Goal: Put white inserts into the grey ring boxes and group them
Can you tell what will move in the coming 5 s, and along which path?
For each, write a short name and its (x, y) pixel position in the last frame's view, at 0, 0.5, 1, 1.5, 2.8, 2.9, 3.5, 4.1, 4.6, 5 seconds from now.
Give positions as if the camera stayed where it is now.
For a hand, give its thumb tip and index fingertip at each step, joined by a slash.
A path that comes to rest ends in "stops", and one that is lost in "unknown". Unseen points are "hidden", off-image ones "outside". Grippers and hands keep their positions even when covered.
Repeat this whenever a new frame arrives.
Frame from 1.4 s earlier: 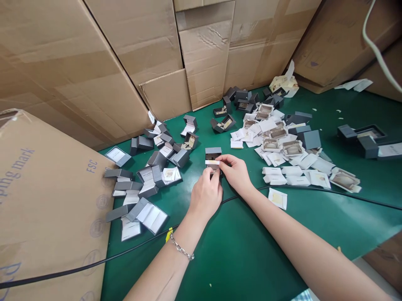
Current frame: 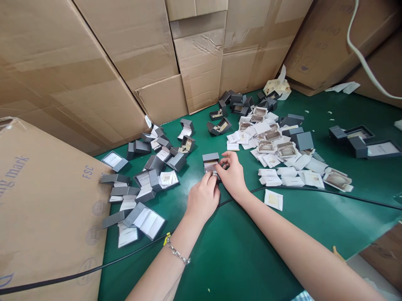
grey ring box: (212, 164) (217, 170) (220, 170) (207, 159) (205, 161) (206, 162) (210, 168) (208, 168) (205, 166) (207, 165)
white folded hinge liner: (210, 168) (215, 173) (218, 172) (207, 161) (205, 161) (204, 162) (208, 168) (206, 168) (204, 166) (208, 166)
white flat lid insert: (233, 146) (233, 146) (233, 146) (233, 146) (223, 150) (225, 154) (231, 152) (231, 152) (214, 164) (220, 160)
left hand: (214, 186)/(217, 180) (220, 188)/(223, 188) (219, 189)/(223, 188) (213, 184)/(211, 171) (212, 182)/(211, 172) (214, 183)/(213, 171) (213, 184)/(215, 182) (213, 183)/(215, 183) (213, 184)/(213, 176) (215, 186)/(217, 173)
right hand: (218, 165)/(222, 157) (214, 166)/(215, 167) (218, 164)/(217, 161) (239, 143)/(239, 140) (236, 150)/(234, 152) (233, 152)/(235, 151) (235, 152)/(242, 147) (234, 149)/(233, 144) (219, 162)/(216, 153) (223, 162)/(218, 156)

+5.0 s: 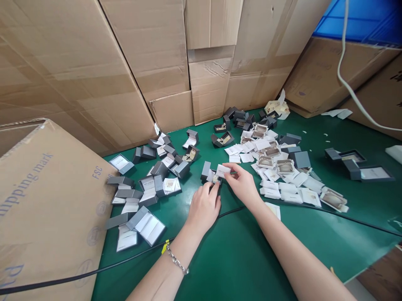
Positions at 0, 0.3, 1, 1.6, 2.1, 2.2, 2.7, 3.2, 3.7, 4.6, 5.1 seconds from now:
grey ring box: (210, 175) (210, 175) (212, 172) (215, 173) (214, 172) (214, 172) (212, 172) (211, 172) (213, 178) (222, 184) (222, 186)
white folded hinge liner: (210, 176) hidden hidden hidden hidden hidden hidden hidden (212, 176) (222, 184) hidden
white flat lid insert: (222, 171) (225, 176) (215, 177) (218, 178) (217, 178) (218, 177) (215, 175) (215, 177) (217, 184) hidden hidden
white ring cushion insert: (269, 185) (269, 185) (269, 185) (269, 185) (269, 185) (269, 185) (269, 185) (269, 185) (269, 184) (241, 176) (226, 177)
left hand: (216, 196)/(218, 183) (216, 196)/(219, 182) (213, 196)/(220, 182) (216, 197)/(220, 181) (222, 201)/(219, 181) (221, 200)/(219, 181) (221, 199)/(218, 180) (219, 199)/(218, 184) (220, 199)/(215, 194) (223, 197)/(220, 194) (212, 199)/(216, 181)
right hand: (225, 173)/(221, 167) (228, 173)/(223, 165) (222, 175)/(219, 172) (224, 172)/(222, 177) (224, 179)/(220, 181) (226, 181)/(221, 185) (227, 185)/(219, 182) (230, 183)/(218, 183) (265, 191)/(264, 177) (239, 182)/(238, 173) (226, 182)/(221, 170)

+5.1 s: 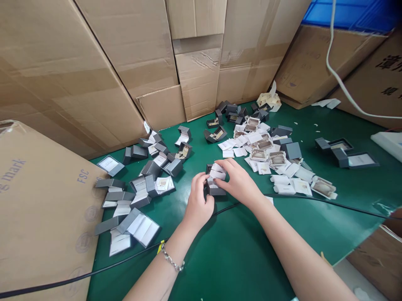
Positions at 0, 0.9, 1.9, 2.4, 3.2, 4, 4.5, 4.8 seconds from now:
grey ring box: (216, 182) (216, 183) (215, 185) (213, 183) (212, 183) (210, 181) (208, 182) (210, 185)
white ring cushion insert: (217, 173) (216, 173) (212, 174) (209, 176) stops
left hand: (206, 196)/(209, 178) (209, 195)/(212, 175) (205, 184)/(200, 172) (202, 183)/(196, 167) (201, 183)/(198, 168) (197, 177)/(196, 167) (196, 177)/(195, 170) (198, 176)/(198, 173)
right hand: (219, 178)/(214, 165) (219, 178)/(215, 170) (220, 175)/(216, 170) (219, 177)/(213, 172) (216, 178)/(214, 176) (212, 177)/(210, 176) (211, 177)/(209, 176) (211, 180)/(212, 178)

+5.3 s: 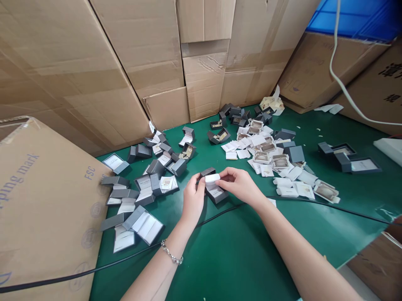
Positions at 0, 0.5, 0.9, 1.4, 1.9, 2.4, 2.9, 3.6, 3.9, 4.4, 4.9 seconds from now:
grey ring box: (214, 186) (213, 185) (212, 187) (211, 188) (216, 192) (213, 193) (226, 177) (185, 170) stops
white flat lid insert: (217, 192) (216, 194) (215, 196) (215, 197) (219, 200) (215, 196) (226, 180) (183, 172) stops
white ring cushion insert: (212, 179) (211, 178) (211, 181) (210, 183) (211, 183) (210, 182) (227, 169) (189, 164) stops
grey ring box: (187, 152) (187, 152) (187, 152) (187, 152) (187, 152) (187, 152) (187, 152) (187, 152) (185, 151) (218, 171) (219, 176)
left hand: (203, 177)/(203, 175) (202, 180)/(203, 173) (205, 181)/(204, 176) (205, 183)/(205, 177) (208, 181)/(207, 180) (211, 179)/(207, 180) (205, 181)/(208, 182) (213, 187)/(215, 177) (205, 182)/(190, 168) (207, 182)/(205, 172) (213, 184)/(216, 179)
right hand: (217, 182)/(218, 182) (216, 178)/(215, 181) (215, 182)/(217, 185) (214, 182)/(217, 177) (214, 178)/(212, 175) (212, 186)/(210, 184) (228, 172)/(231, 174) (202, 156)/(197, 153) (186, 148)/(184, 150) (227, 156)/(223, 164) (241, 162)/(238, 158)

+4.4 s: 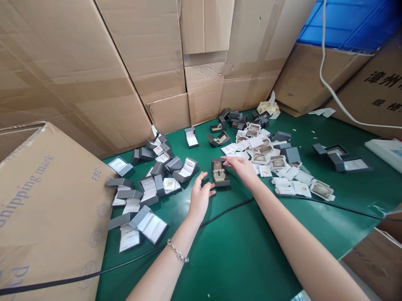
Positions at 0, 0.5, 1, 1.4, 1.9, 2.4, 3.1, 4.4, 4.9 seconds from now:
grey ring box: (220, 172) (221, 177) (221, 180) (219, 180) (220, 181) (221, 183) (223, 185) (216, 180) (213, 179)
white folded hinge liner: (242, 155) (242, 155) (244, 156) (220, 177) (220, 180) (222, 181) (221, 184) (215, 178) (213, 178)
white tray insert with flaps: (260, 158) (260, 158) (260, 158) (260, 158) (260, 158) (260, 158) (260, 158) hidden (229, 161)
left hand: (209, 182)/(207, 173) (215, 184)/(218, 180) (223, 188)/(220, 189) (227, 195)/(219, 188) (226, 198)/(225, 195) (226, 199)/(223, 197) (220, 199)/(224, 193) (212, 194)/(216, 188) (214, 193)/(214, 189)
right hand: (228, 157)/(224, 165) (241, 163)/(238, 160) (241, 160)/(237, 161) (227, 179)/(227, 181) (228, 179)/(224, 184) (224, 183)/(224, 190) (227, 185)/(221, 186) unknown

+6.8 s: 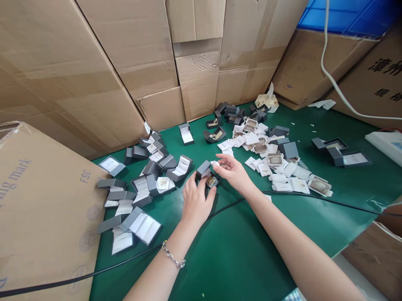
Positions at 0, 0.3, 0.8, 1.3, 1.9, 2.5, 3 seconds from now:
grey ring box: (207, 174) (207, 174) (204, 171) (203, 170) (203, 168) stops
white tray insert with flaps: (214, 166) (215, 167) (211, 171) (209, 172) (208, 175) (208, 177) hidden
left hand: (212, 188)/(207, 177) (209, 189)/(206, 175) (207, 190)/(204, 180) (203, 189)/(205, 179) (197, 188)/(203, 170) (205, 186)/(204, 171) (204, 187)/(202, 170)
right hand: (214, 166)/(215, 156) (213, 167)/(214, 155) (204, 176)/(207, 169) (202, 175)/(204, 167) (204, 177)/(203, 171) (205, 176)/(204, 175) (204, 177)/(201, 172)

